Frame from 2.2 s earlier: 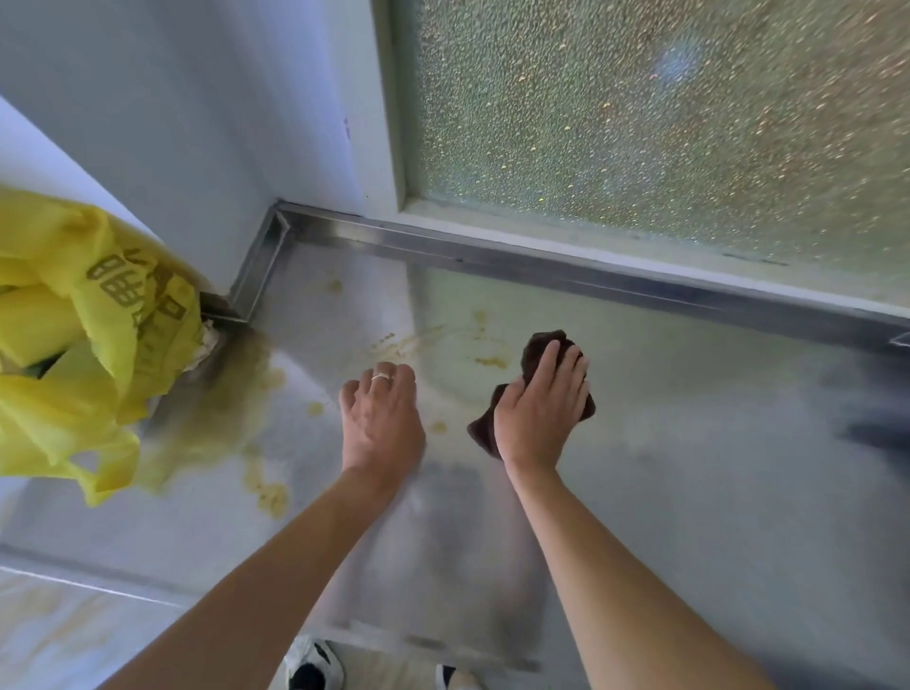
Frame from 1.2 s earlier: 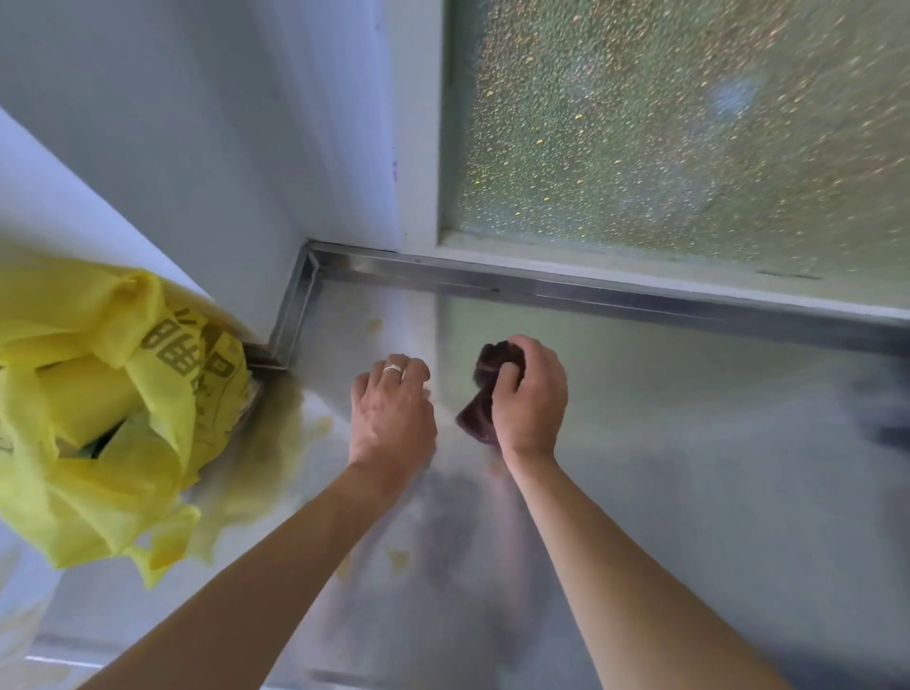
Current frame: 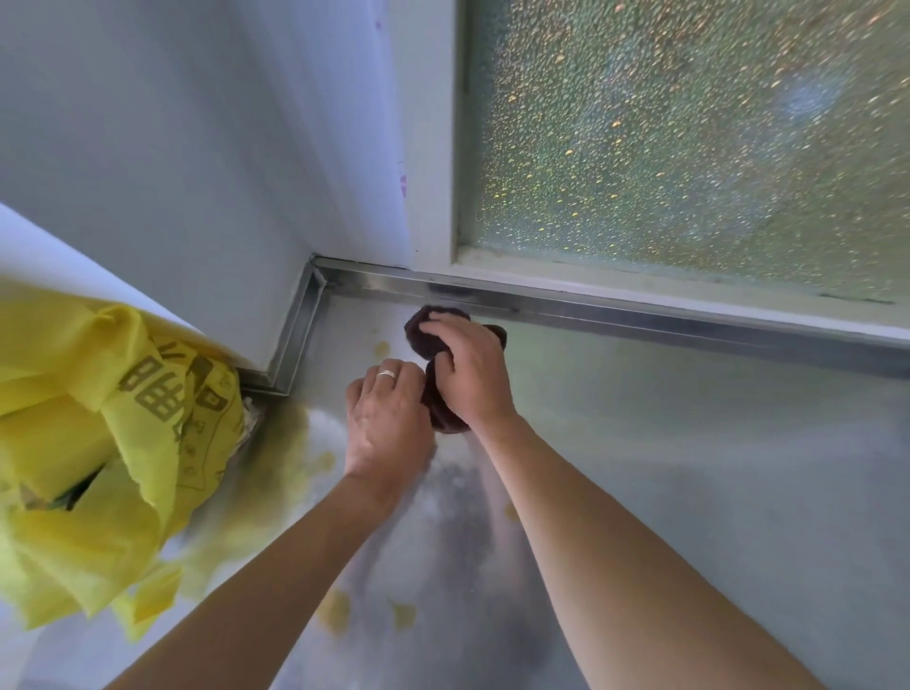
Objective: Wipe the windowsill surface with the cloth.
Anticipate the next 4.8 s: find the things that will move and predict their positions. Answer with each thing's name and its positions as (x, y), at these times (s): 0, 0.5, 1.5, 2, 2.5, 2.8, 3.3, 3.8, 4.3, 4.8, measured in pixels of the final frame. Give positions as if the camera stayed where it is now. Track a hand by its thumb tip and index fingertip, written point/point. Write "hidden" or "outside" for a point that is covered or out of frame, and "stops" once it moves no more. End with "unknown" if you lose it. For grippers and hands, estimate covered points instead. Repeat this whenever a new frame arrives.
dark brown cloth: (448, 359) (440, 356) (351, 460) (336, 388) (327, 466) (337, 523) (504, 535) (379, 522) (311, 611) (486, 649)
left hand: (403, 406)/(414, 398) (342, 418)/(344, 394) (286, 468)/(301, 437) unknown
right hand: (455, 356)/(434, 329) (441, 355)/(441, 311) (390, 425)/(353, 413) (321, 401)/(318, 351) (327, 493)/(307, 449) (351, 548)/(322, 513) (513, 561)/(528, 503) (372, 542)/(365, 478) (280, 653)/(261, 588) (484, 687)/(481, 601)

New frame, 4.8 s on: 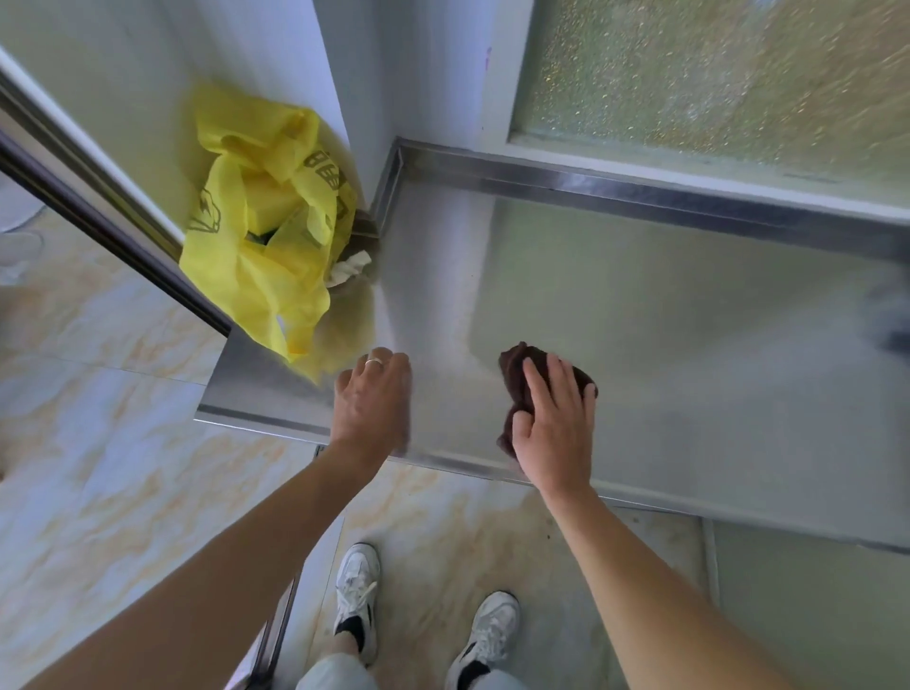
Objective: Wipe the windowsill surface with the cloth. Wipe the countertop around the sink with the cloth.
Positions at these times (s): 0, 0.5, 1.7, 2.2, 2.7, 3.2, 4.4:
dark brown cloth: (537, 393) (446, 364) (503, 413) (685, 424) outside outside hidden
left hand: (382, 405)/(397, 369) (318, 397)/(336, 365) (453, 414)/(466, 382) (615, 437)/(620, 400) (790, 423)/(804, 401) outside outside
right hand: (537, 413)/(533, 366) (434, 385)/(439, 339) (507, 435)/(480, 393) (697, 450)/(675, 400) outside outside unknown

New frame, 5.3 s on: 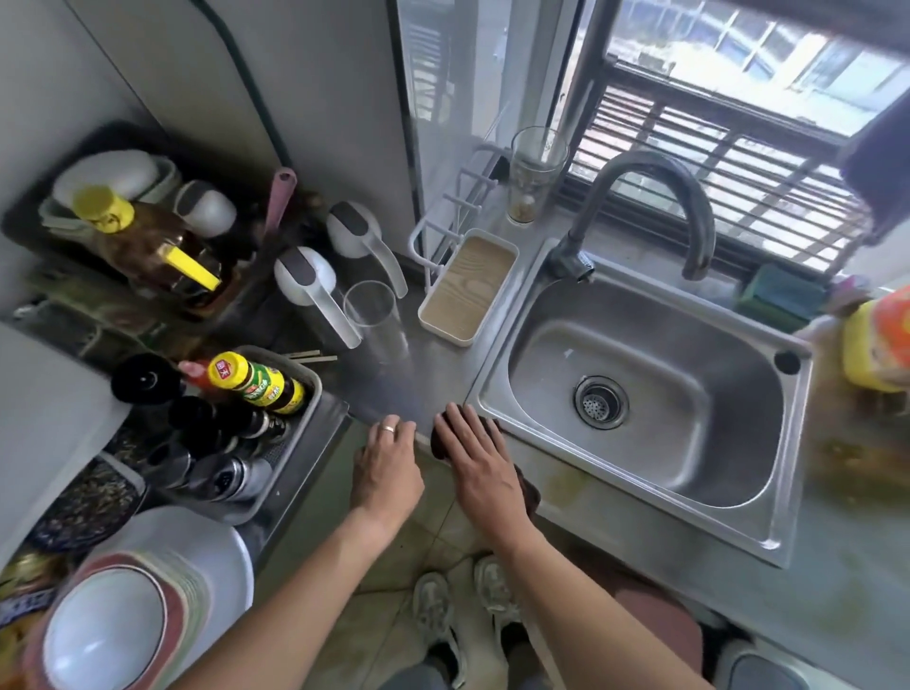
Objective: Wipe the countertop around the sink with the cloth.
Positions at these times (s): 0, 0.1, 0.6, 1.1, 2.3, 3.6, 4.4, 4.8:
dark brown cloth: (481, 458) (488, 464) (514, 448) (472, 419) (594, 484) (825, 585) (824, 553) (836, 503)
left hand: (400, 464)/(414, 433) (404, 463)/(415, 433) (411, 461)/(420, 432) (413, 474)/(418, 425) (539, 533)/(541, 499) (701, 594)/(719, 572) (766, 574)/(778, 531) (784, 537)/(779, 495)
right hand: (461, 460)/(442, 414) (472, 466)/(451, 418) (521, 458)/(520, 417) (453, 420)/(455, 384) (579, 492)/(575, 464) (835, 614)/(820, 580) (793, 557)/(813, 523) (800, 501)/(812, 462)

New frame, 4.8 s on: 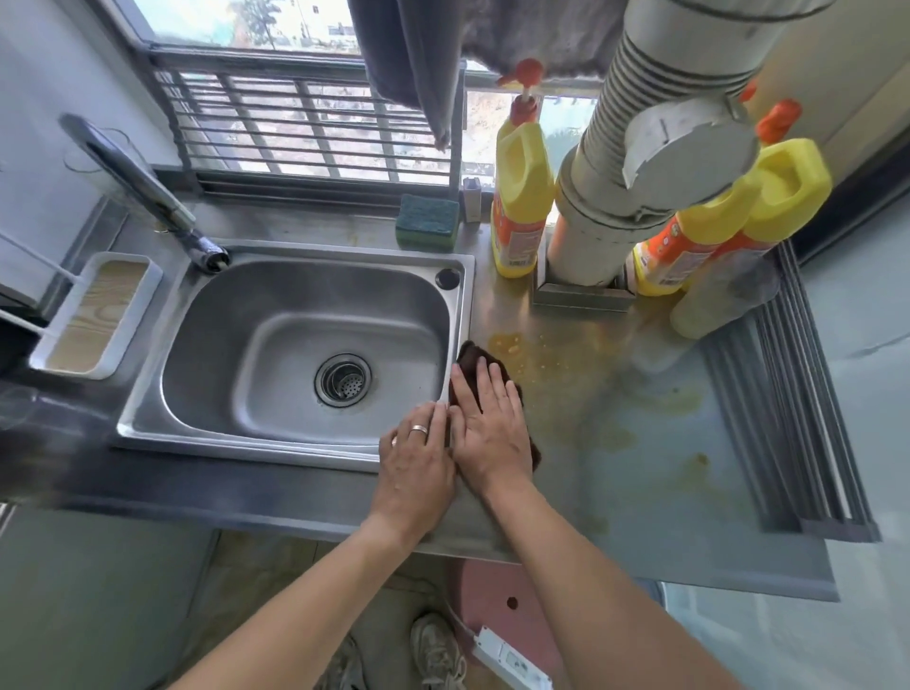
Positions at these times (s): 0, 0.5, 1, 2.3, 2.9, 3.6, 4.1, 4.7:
dark brown cloth: (491, 396) (556, 376) (536, 415) (645, 387) (635, 384) (736, 448) (730, 465) (573, 462)
left hand: (443, 448)/(441, 409) (454, 448)/(443, 404) (463, 452)/(470, 399) (523, 445)/(526, 384) (533, 438)/(553, 380) (537, 438)/(552, 388) (532, 454)/(560, 414) (510, 463)/(532, 436)
right hand: (458, 406)/(461, 365) (537, 388)/(536, 347) (511, 423)/(507, 387) (668, 405)/(664, 372) (624, 399)/(636, 360) (728, 485)/(738, 468) (702, 492)/(720, 461) (569, 504)/(563, 460)

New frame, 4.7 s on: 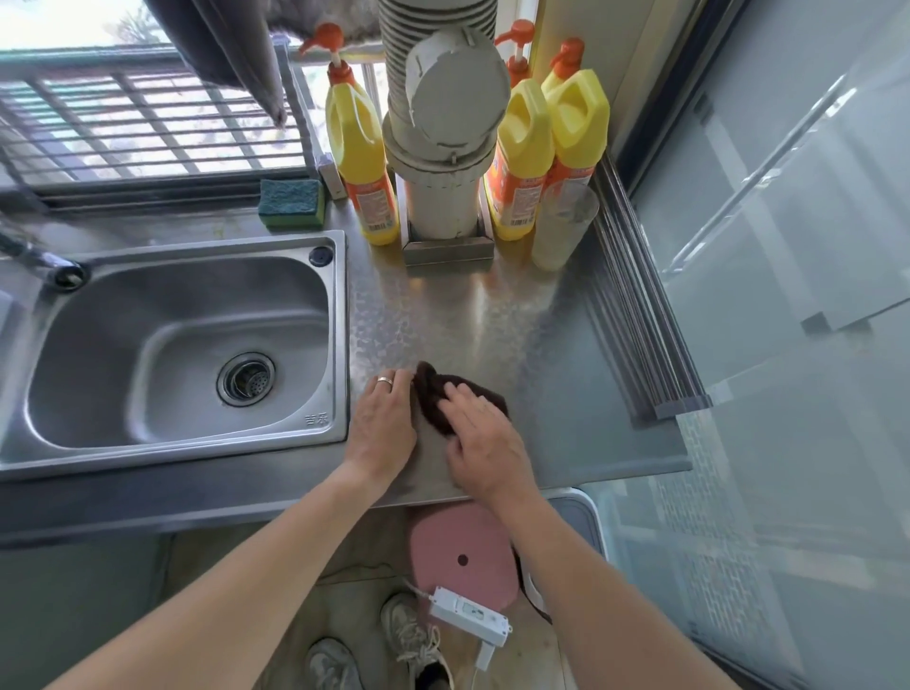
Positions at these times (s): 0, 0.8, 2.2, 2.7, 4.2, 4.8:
dark brown cloth: (455, 401) (491, 381) (418, 304) (392, 380) (359, 306) (354, 359)
left hand: (391, 413)/(412, 384) (379, 416)/(401, 400) (388, 395)/(394, 400) (355, 412)/(363, 415) (318, 399)/(324, 389) (315, 396)/(319, 390)
right hand: (456, 439)/(447, 401) (463, 409)/(488, 365) (393, 318)/(388, 291) (373, 404)/(356, 378) (338, 306)/(345, 284) (337, 381)/(326, 361)

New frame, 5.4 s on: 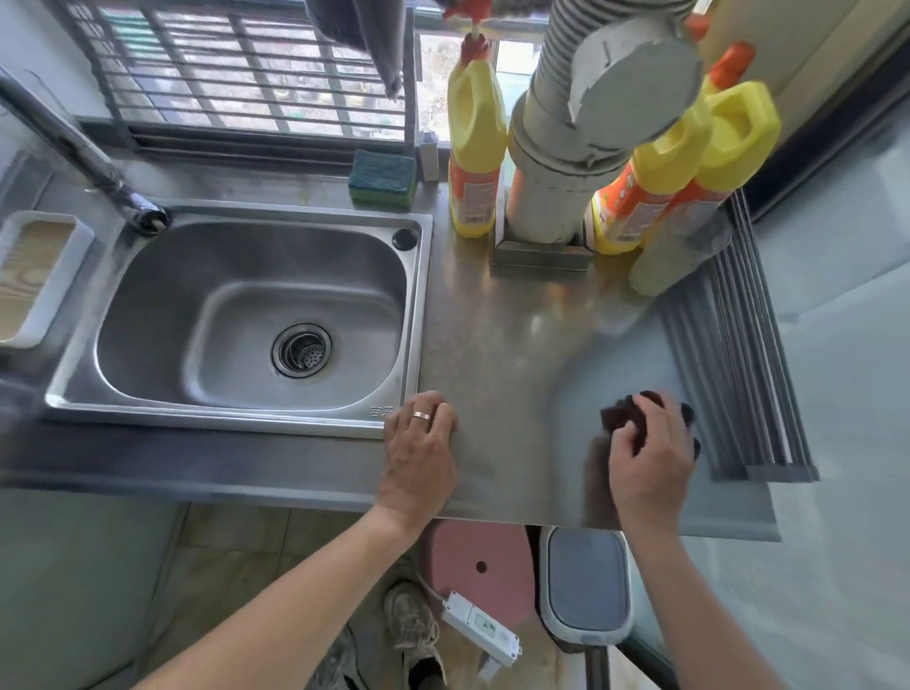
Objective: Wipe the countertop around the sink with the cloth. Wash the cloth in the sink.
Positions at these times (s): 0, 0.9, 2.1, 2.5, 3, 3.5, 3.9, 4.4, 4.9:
dark brown cloth: (644, 424) (658, 439) (178, 438) (50, 439) outside (203, 285) (215, 278) (231, 293) (235, 302)
left hand: (434, 441)/(451, 430) (468, 455)/(471, 431) (135, 440)/(132, 425) (10, 458)/(1, 445) outside (131, 270)/(134, 261) (160, 226)/(176, 239) (170, 232)/(181, 237) (209, 269)/(250, 290)
right hand: (630, 431)/(636, 405) (635, 451)/(643, 413) (161, 487)/(135, 443) (43, 487)/(6, 448) outside (223, 255)/(203, 249) (236, 249)/(213, 238) (246, 266)/(227, 259) (246, 282)/(247, 270)

